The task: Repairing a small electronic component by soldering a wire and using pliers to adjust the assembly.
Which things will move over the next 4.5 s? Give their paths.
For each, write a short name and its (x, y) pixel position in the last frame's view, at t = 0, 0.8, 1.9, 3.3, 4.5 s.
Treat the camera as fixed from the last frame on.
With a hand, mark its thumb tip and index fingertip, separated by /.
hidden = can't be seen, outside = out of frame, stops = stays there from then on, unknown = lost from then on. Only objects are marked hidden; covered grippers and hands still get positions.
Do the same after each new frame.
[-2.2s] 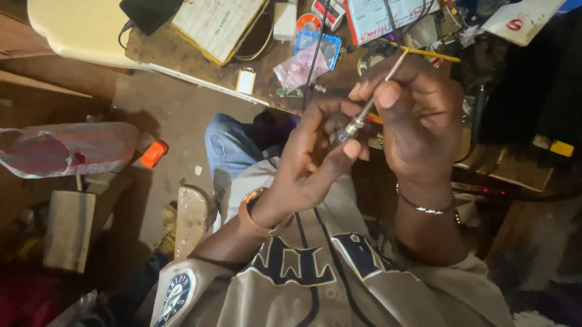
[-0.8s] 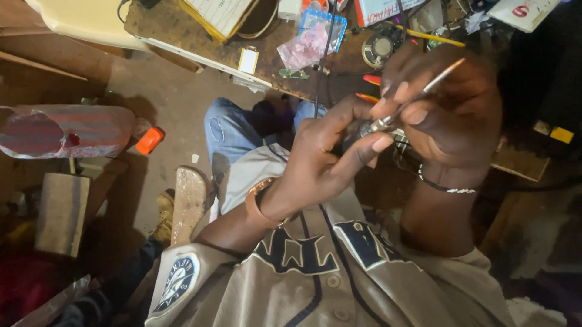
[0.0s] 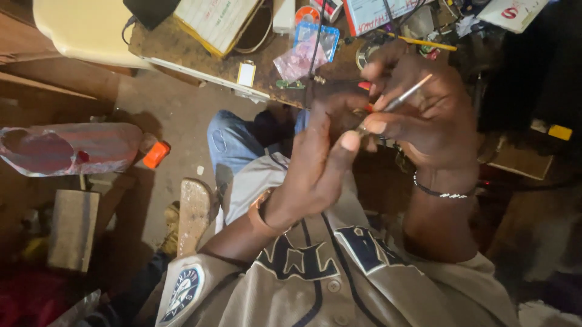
black corded soldering iron: (362, 132) (343, 172) (322, 162) hidden hidden
copper soldering tip with metal sleeve: hidden hidden hidden (407, 80) (293, 154)
red and yellow pliers: (367, 94) (367, 94) (367, 94) (367, 94) (378, 105)
small metal collar nut: (367, 126) (322, 79) stops
left hand: (356, 137)/(362, 106) (340, 174)/(341, 191) (321, 146)/(327, 166) (349, 60)/(351, 72) (286, 165)/(299, 150)
right hand: (371, 125)/(382, 110) (360, 145)/(346, 149) (430, 83)/(434, 90) (419, 67)/(416, 69) (415, 98)/(421, 105)

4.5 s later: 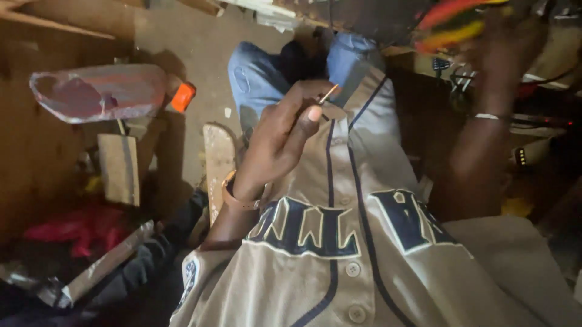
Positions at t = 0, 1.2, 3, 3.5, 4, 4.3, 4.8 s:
copper soldering tip with metal sleeve: (326, 96) (270, 144) hidden hidden (369, 101) (386, 126) (393, 137)
red and yellow pliers: (436, 25) (313, 168) hidden hidden (498, 160) (470, 173) (474, 187)
left hand: (317, 111)/(333, 90) (263, 146)/(260, 147) (363, 101)/(354, 129) (316, 74)/(317, 108) (350, 69)/(328, 87) (369, 98)/(339, 117) (372, 106)/(346, 133)
right hand: (491, 11)/(499, 21) (318, 179)/(309, 181) unknown

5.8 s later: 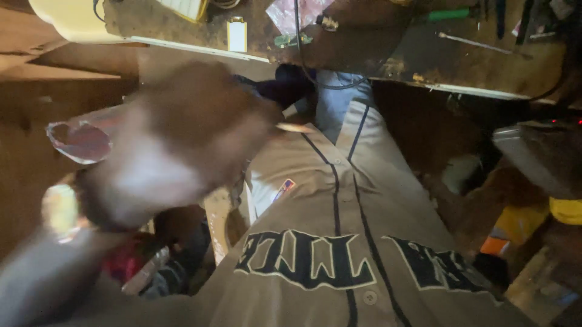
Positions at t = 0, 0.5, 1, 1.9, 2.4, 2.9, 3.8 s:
copper soldering tip with metal sleeve: (287, 127) (328, 132) (367, 137) (375, 143) (382, 169) (381, 167) (374, 150)
red and yellow pliers: (559, 182) (397, 181) (392, 185) (403, 189) (423, 204) (423, 205) (420, 187)
left hand: (260, 99)/(262, 100) (320, 140)/(314, 162) (338, 132)/(330, 155) (376, 161)/(341, 169) (355, 176)/(354, 182) (361, 166)/(349, 171) (357, 153)/(345, 155)
right hand: (577, 200)/(562, 119) (424, 211)/(354, 162) (392, 223)/(358, 165) (386, 218)/(365, 174) (396, 217)/(391, 196) (397, 220)/(393, 195) (389, 213)/(386, 199)

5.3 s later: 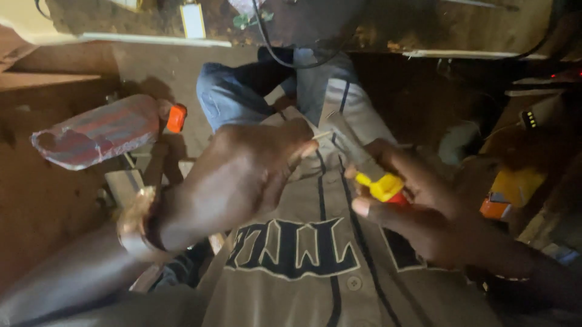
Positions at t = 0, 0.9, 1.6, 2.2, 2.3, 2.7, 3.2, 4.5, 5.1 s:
copper soldering tip with metal sleeve: (319, 136) (275, 173) (299, 239) (308, 243) (313, 240) (316, 241) (306, 228) (280, 194) (272, 168)
red and yellow pliers: (375, 177) (435, 1) (360, 65) (360, 65) (360, 65) (360, 65) (360, 65) outside (541, 16)
left hand: (277, 140)/(301, 157) (249, 185)/(303, 174) (257, 237)/(310, 215) (286, 229)/(304, 218) (292, 224)/(304, 214) (281, 224)/(302, 212) (282, 223)/(296, 210) (269, 207)/(299, 183) (257, 185)/(293, 152)
right hand: (390, 194)/(370, 181) (444, 24)/outside (303, 236)/(305, 228) (308, 245)/(309, 231) (311, 245)/(314, 228) (310, 261)/(330, 225) (301, 230)/(324, 218) (453, 24)/(474, 16) (579, 36)/outside

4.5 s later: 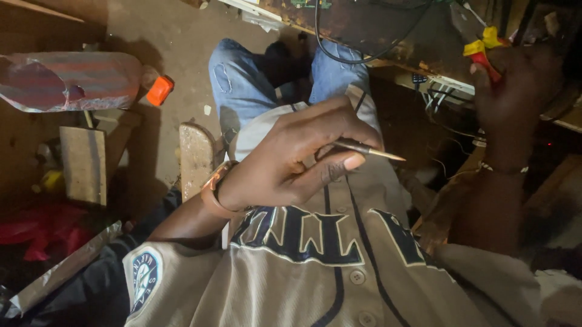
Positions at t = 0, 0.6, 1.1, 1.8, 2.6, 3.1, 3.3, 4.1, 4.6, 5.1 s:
copper soldering tip with metal sleeve: (366, 149) (359, 125) (351, 120) (355, 128) (369, 121) (371, 123) (371, 125) (398, 156) (386, 137) (390, 144)
red and yellow pliers: (482, 45) (542, 75) (444, 126) (399, 163) (390, 158) (391, 159) (394, 163) (428, 188) (407, 172) (425, 180)
left hand: (358, 156)/(380, 145) (346, 136)/(377, 116) (339, 132)/(362, 116) (353, 140)/(359, 124) (365, 134)/(360, 132) (365, 135)/(368, 122) (369, 140)/(368, 121) (388, 166)/(368, 174) (378, 141)/(364, 163) (392, 155)/(372, 147)
right hand: (472, 65)/(488, 64) (566, 97)/(565, 67) (431, 147)/(409, 131) (377, 195)/(377, 129) (372, 186)/(365, 154) (373, 188)/(366, 156) (373, 184)/(366, 173) (401, 199)/(407, 164) (389, 187)/(418, 151) (397, 190)/(408, 167)

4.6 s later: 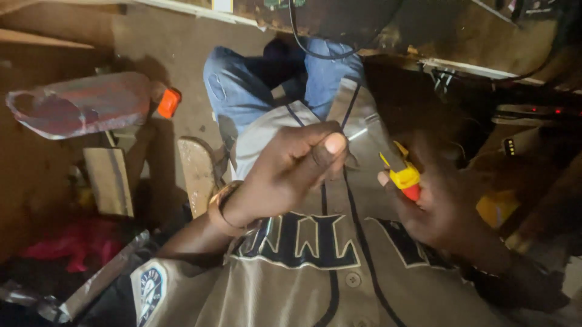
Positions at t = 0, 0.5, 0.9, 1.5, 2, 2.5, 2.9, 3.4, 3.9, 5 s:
copper soldering tip with metal sleeve: (353, 137) (363, 143) (362, 148) (343, 165) (341, 178) (333, 173) (342, 154) (304, 95) (311, 100) (281, 99)
red and yellow pliers: (397, 165) (406, 177) (411, 179) (389, 181) (392, 185) (393, 181) (391, 173) (402, 139) (467, 33) (474, 30)
left hand: (341, 144)/(338, 165) (366, 154)/(344, 148) (363, 160)/(356, 162) (335, 167)/(326, 196) (349, 190)/(351, 172) (346, 182)/(348, 167) (336, 157)/(344, 150) (308, 105)/(314, 99) (305, 102)/(325, 89) (283, 112)/(296, 93)
right hand: (384, 181)/(412, 140) (389, 185)/(399, 160) (385, 188)/(398, 162) (377, 193)/(375, 168) (386, 199)/(389, 156) (389, 194)/(391, 149) (392, 188)/(388, 148) (389, 160)/(392, 102) (465, 54)/(482, 6) (350, 78)/(352, 73)

